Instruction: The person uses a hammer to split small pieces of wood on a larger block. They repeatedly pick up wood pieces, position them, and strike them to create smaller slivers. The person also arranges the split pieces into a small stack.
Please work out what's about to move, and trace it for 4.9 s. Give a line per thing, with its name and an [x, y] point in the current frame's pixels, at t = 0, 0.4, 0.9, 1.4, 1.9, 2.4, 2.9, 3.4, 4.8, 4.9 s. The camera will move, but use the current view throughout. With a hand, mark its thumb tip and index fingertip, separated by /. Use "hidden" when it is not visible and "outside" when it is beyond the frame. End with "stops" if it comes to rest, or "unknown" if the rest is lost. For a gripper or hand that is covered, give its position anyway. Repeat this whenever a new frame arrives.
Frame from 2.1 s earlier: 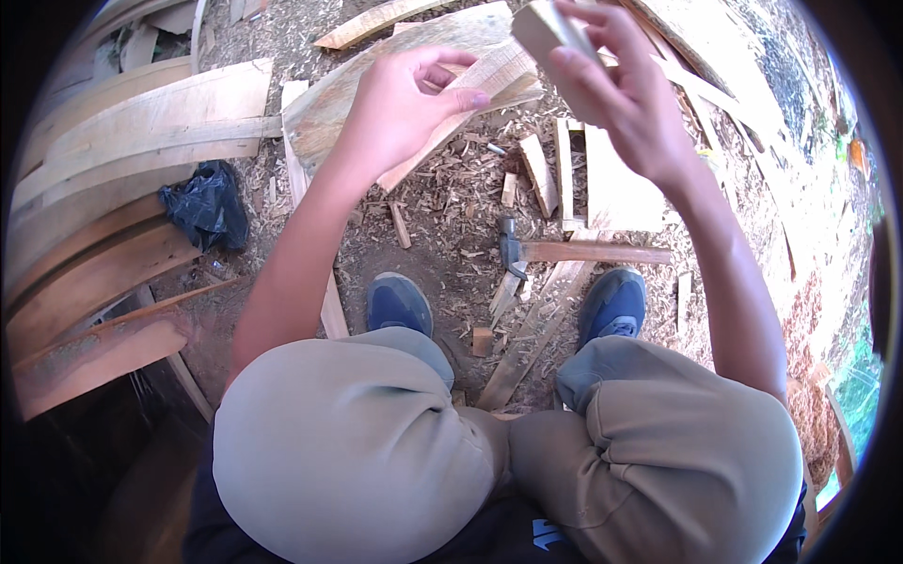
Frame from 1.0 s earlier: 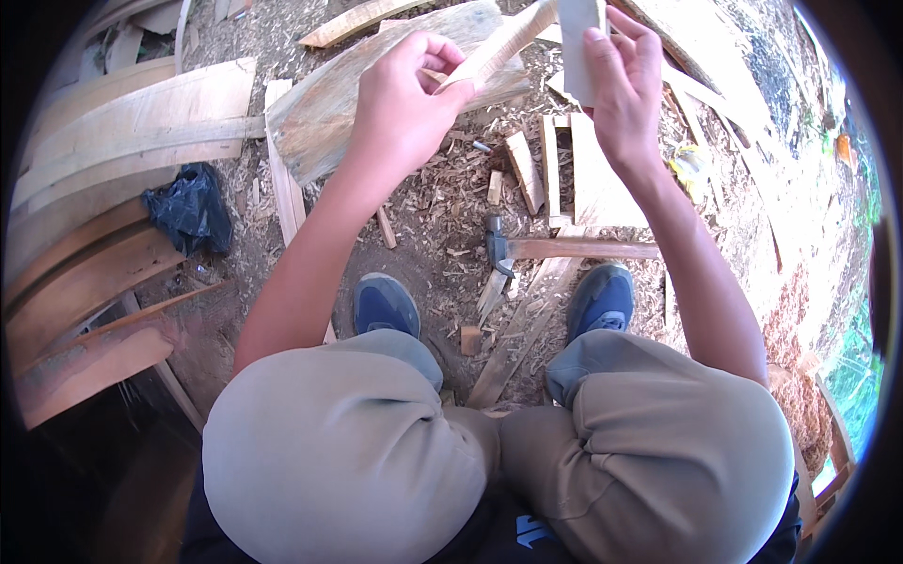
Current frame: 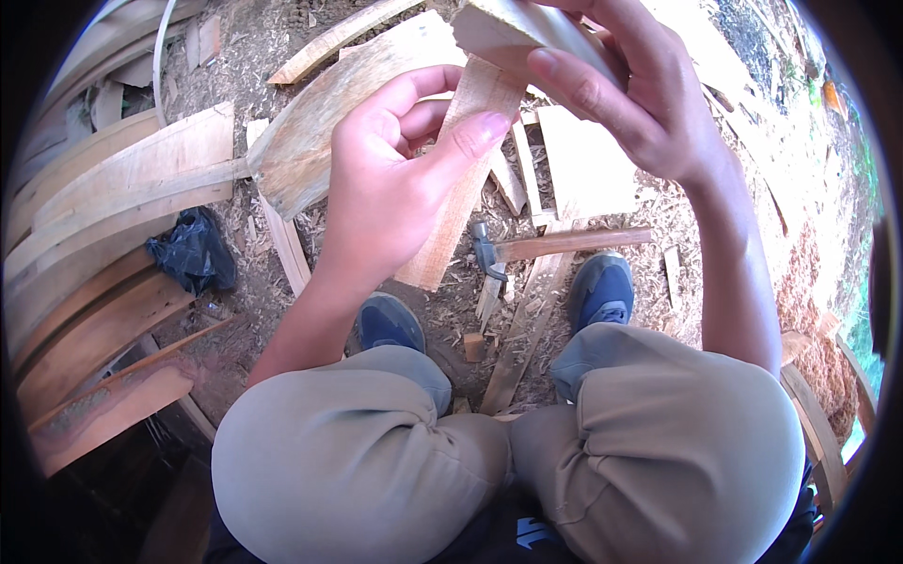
thin flat wooden slat: [477, 127] [460, 113] [411, 113] [417, 96] [426, 98] [429, 96] [429, 93] [428, 97] [419, 91] [417, 92]
short thick wooden block: [533, 39] [502, 42] [449, 55] [433, 59] [444, 54] [447, 56] [441, 54] [448, 59] [424, 54] [420, 54]
left hand: [498, 117]/[482, 75] [478, 105]/[462, 69] [437, 92]/[422, 74] [435, 111]/[404, 81] [436, 106]/[420, 78] [431, 92]/[417, 85] stops
right hand: [540, 63]/outside [509, 63]/outside [450, 69]/[444, 27] [441, 72]/[433, 35] [445, 67]/[440, 34] [444, 66]/[439, 35] [435, 68]/[432, 35] [440, 72]/[437, 36] [438, 66]/[428, 32] [440, 69]/[429, 35]

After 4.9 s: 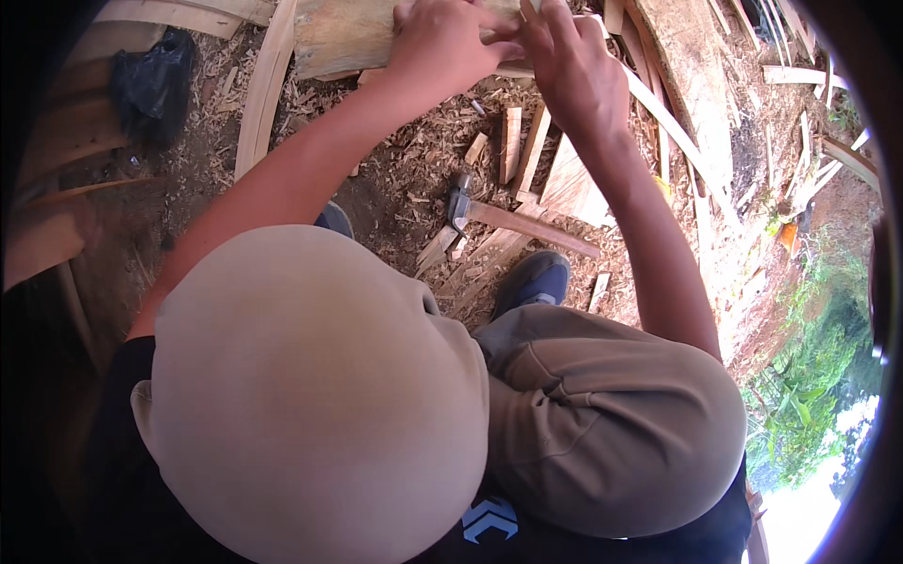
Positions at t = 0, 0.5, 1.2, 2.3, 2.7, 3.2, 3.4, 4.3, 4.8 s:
short thick wooden block: [532, 14] [545, 23] [535, 6] [543, 19] [543, 11] [526, 5] [550, 20] [557, 20] [549, 5]

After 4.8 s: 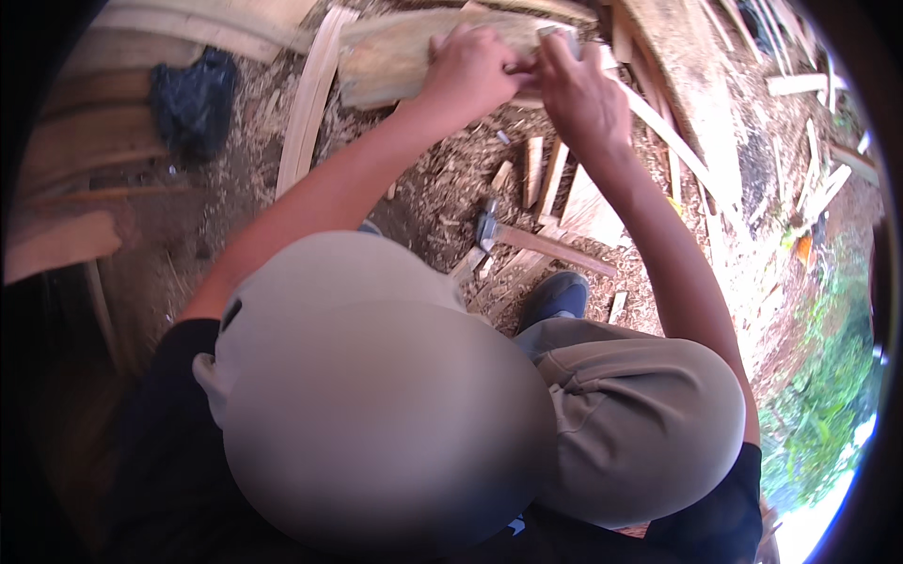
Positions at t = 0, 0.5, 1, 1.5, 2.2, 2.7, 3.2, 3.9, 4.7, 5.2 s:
thin flat wooden slat: [522, 78] [531, 74] [550, 89] [547, 127] [551, 169] [550, 174] [546, 170] [580, 100] [533, 252] [537, 239]
short thick wooden block: [559, 45] [660, 137] [662, 152] [662, 167] stops
left hand: [539, 88]/[524, 72] [523, 92]/[515, 62] [539, 103]/[535, 92] [556, 130]/[543, 126] [565, 133]/[535, 148] [564, 140]/[529, 155] [564, 124]/[525, 148] [576, 98]/[564, 100] [542, 218]/[511, 237] [546, 206]/[511, 226]
right hand: [552, 71]/[552, 49] [662, 131]/[684, 132] [647, 103]/[684, 73] [585, 125]/[592, 142] [577, 134]/[569, 168] [574, 136]/[568, 174] [573, 135]/[571, 176] [582, 115]/[563, 107] [544, 221]/[553, 233] [555, 204]/[556, 221]

